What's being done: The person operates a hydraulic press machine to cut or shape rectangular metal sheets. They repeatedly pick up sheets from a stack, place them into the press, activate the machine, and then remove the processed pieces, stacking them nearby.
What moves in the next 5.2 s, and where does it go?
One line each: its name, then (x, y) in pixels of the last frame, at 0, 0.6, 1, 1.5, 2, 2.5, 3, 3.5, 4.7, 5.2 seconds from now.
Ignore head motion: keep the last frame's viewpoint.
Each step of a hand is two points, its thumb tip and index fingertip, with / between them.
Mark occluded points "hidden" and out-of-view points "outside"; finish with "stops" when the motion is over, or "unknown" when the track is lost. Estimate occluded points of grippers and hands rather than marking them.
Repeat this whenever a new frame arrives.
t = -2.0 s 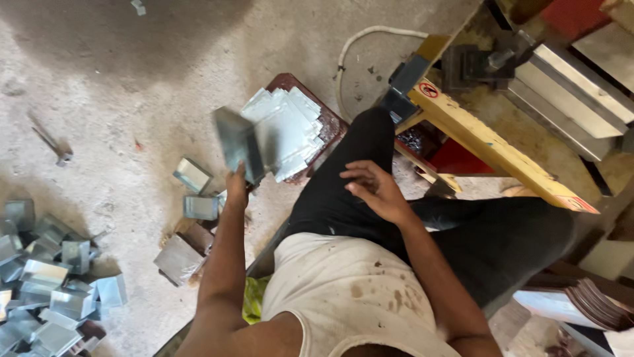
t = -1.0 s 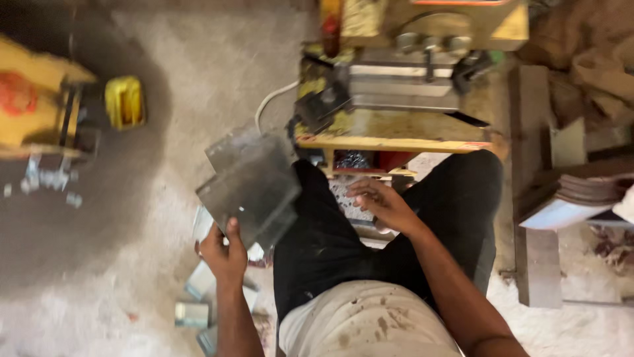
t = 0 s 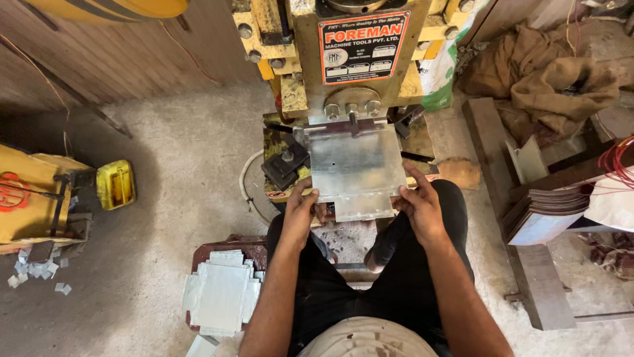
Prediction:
notched galvanized metal sheet: (357, 169) (359, 169) (358, 160) (356, 167) (342, 168) (354, 166) (357, 160) (374, 155) (350, 155) (351, 145)
left hand: (316, 190)/(318, 180) (298, 181)/(317, 177) (306, 189)/(328, 172) (353, 197)/(358, 193) (311, 205)/(314, 202) (317, 200)/(322, 187) (298, 192)/(325, 191) (332, 195)/(342, 182) (343, 221)/(353, 218) (358, 157)/(369, 175)
right hand: (402, 186)/(403, 165) (431, 171)/(406, 160) (409, 152)/(401, 154) (386, 258)/(365, 255) (395, 200)/(382, 201) (413, 187)/(396, 191) (425, 173)/(396, 185) (415, 164)/(406, 157) (363, 189)/(358, 194) (385, 187)/(379, 184)

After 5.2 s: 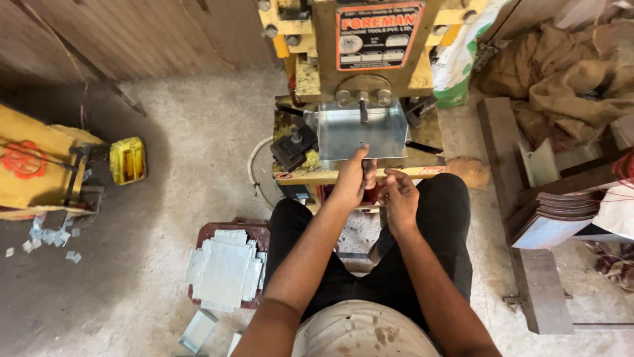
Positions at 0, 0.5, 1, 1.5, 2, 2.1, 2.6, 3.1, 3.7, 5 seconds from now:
notched galvanized metal sheet: (362, 132) (373, 169) (359, 136) (361, 134) (365, 126) (370, 130) (356, 186) (246, 281) outside outside
left hand: (367, 145)/(377, 164) (288, 160)/(334, 160) (330, 164)/(316, 144) (332, 162)/(316, 142) (328, 153)/(314, 134) (338, 156)/(324, 133) (307, 206)/(321, 218) (238, 303)/(248, 313) (238, 293)/(247, 294) (227, 297)/(237, 299)
right hand: (393, 178)/(387, 174) (418, 169)/(410, 152) (381, 163)/(397, 133) (384, 159)/(401, 136) (388, 150)/(412, 121) (391, 153)/(409, 126) (389, 188)/(399, 176) (286, 272)/(279, 263) (308, 256)/(302, 244) (315, 248)/(310, 238)

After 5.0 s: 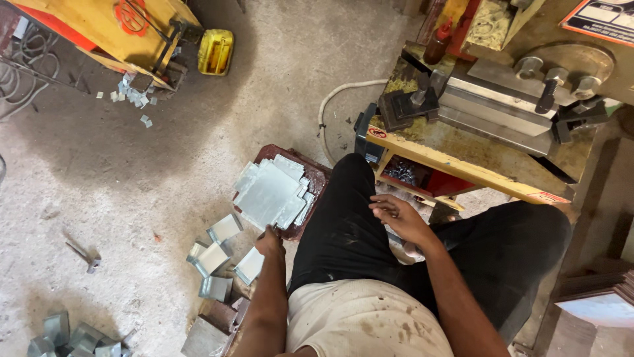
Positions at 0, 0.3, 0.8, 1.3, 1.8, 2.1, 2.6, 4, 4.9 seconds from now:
notched galvanized metal sheet: (267, 194) (267, 183) (383, 155) (473, 147) (481, 146) (483, 147) (506, 121) (478, 148) (483, 139)
left hand: (266, 219)/(274, 225) (266, 189)/(270, 199) (354, 197)/(356, 187) (430, 162)/(427, 151) (426, 153)/(428, 138) (422, 143)/(432, 139) (408, 134)/(432, 138) (428, 155)/(430, 144) (425, 144)/(430, 133)
right hand: (375, 212)/(371, 200) (375, 212)/(371, 201) (483, 213)/(461, 196) (511, 197)/(508, 179) (524, 189)/(536, 171) (550, 186)/(536, 167) (594, 184)/(552, 160) (522, 195)/(507, 186) (548, 194)/(513, 186)

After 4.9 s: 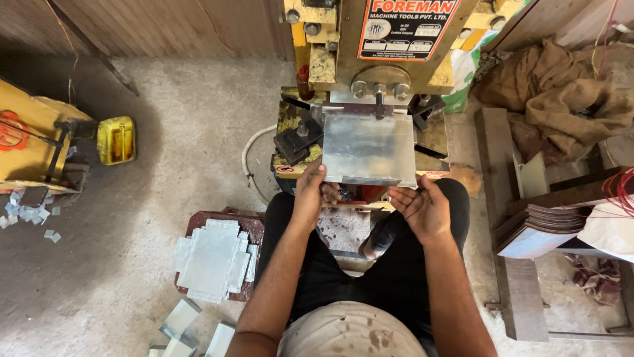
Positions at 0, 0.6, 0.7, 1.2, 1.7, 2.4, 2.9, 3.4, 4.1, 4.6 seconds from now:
notched galvanized metal sheet: (369, 149) (376, 127) (369, 139) (383, 141) (364, 142) (365, 139) (373, 116) (380, 175) (371, 131) (372, 129)
left hand: (322, 167)/(327, 156) (312, 161)/(332, 153) (320, 160)/(339, 153) (352, 171)/(351, 164) (327, 166)/(330, 161) (333, 201)/(346, 204) (361, 168)/(359, 174) (349, 190)/(349, 205) (338, 159)/(328, 141) (336, 158)/(321, 136)
right hand: (427, 177)/(404, 179) (442, 153)/(412, 151) (423, 138)/(405, 146) (380, 183)/(367, 179) (365, 174)/(352, 182) (367, 172)/(354, 181) (377, 186)/(371, 189) (454, 175)/(419, 163) (382, 166)/(408, 148) (385, 159)/(407, 141)

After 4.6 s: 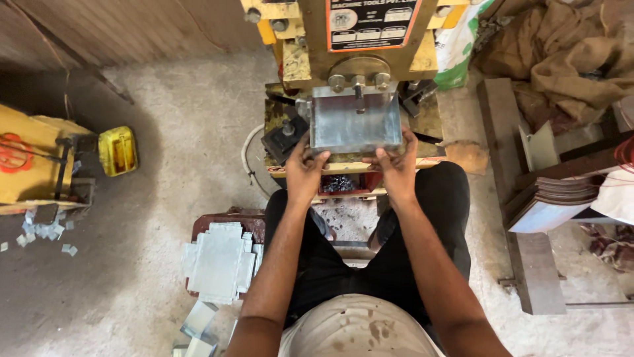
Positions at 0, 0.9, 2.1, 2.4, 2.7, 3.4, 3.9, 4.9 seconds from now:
notched galvanized metal sheet: (357, 123) (358, 129) (114, 308) (114, 308) (114, 308) hidden hidden hidden
notched galvanized metal sheet: (220, 263) (220, 263) (220, 263) (203, 257) (200, 246) (213, 226) (231, 200) (355, 164)
left hand: (327, 154)/(311, 133) (333, 160)/(314, 135) (207, 300)/(211, 295) (236, 273)/(218, 267) (244, 243)/(240, 233) (334, 200)/(340, 184) (335, 233)/(345, 214) (315, 189)/(320, 191)
right hand: (378, 151)/(399, 129) (390, 149)/(398, 131) (304, 225)/(300, 221) (310, 220)/(307, 218) (315, 207)/(313, 202) (314, 193)/(314, 189) (324, 222)/(315, 219) (390, 176)/(382, 169)

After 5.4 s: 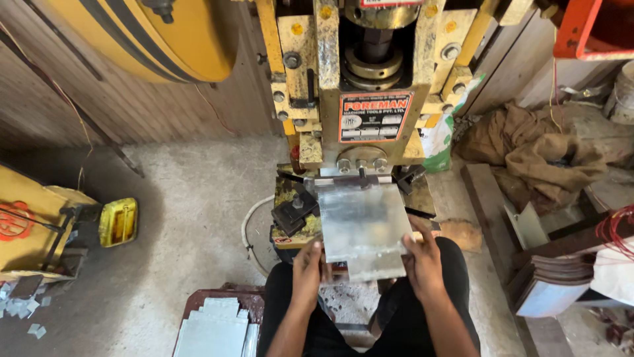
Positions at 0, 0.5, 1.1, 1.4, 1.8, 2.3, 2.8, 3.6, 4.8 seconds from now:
notched galvanized metal sheet: (364, 226) (359, 225) (359, 219) (361, 215) (365, 203) (390, 213) (360, 218) (360, 210) (365, 200)
left hand: (320, 247)/(325, 241) (322, 245)/(324, 232) (318, 236)/(325, 228) (308, 230)/(328, 229) (300, 227)/(326, 223) (333, 247)/(351, 225) (338, 260)/(337, 229) (323, 236)/(328, 234) (311, 224)/(329, 215)
right hand: (404, 236)/(407, 220) (401, 240)/(402, 221) (406, 227)/(401, 214) (415, 221)/(402, 212) (430, 214)/(411, 206) (409, 243)/(403, 232) (428, 231)/(426, 219) (401, 238)/(397, 233) (406, 204)/(402, 201)

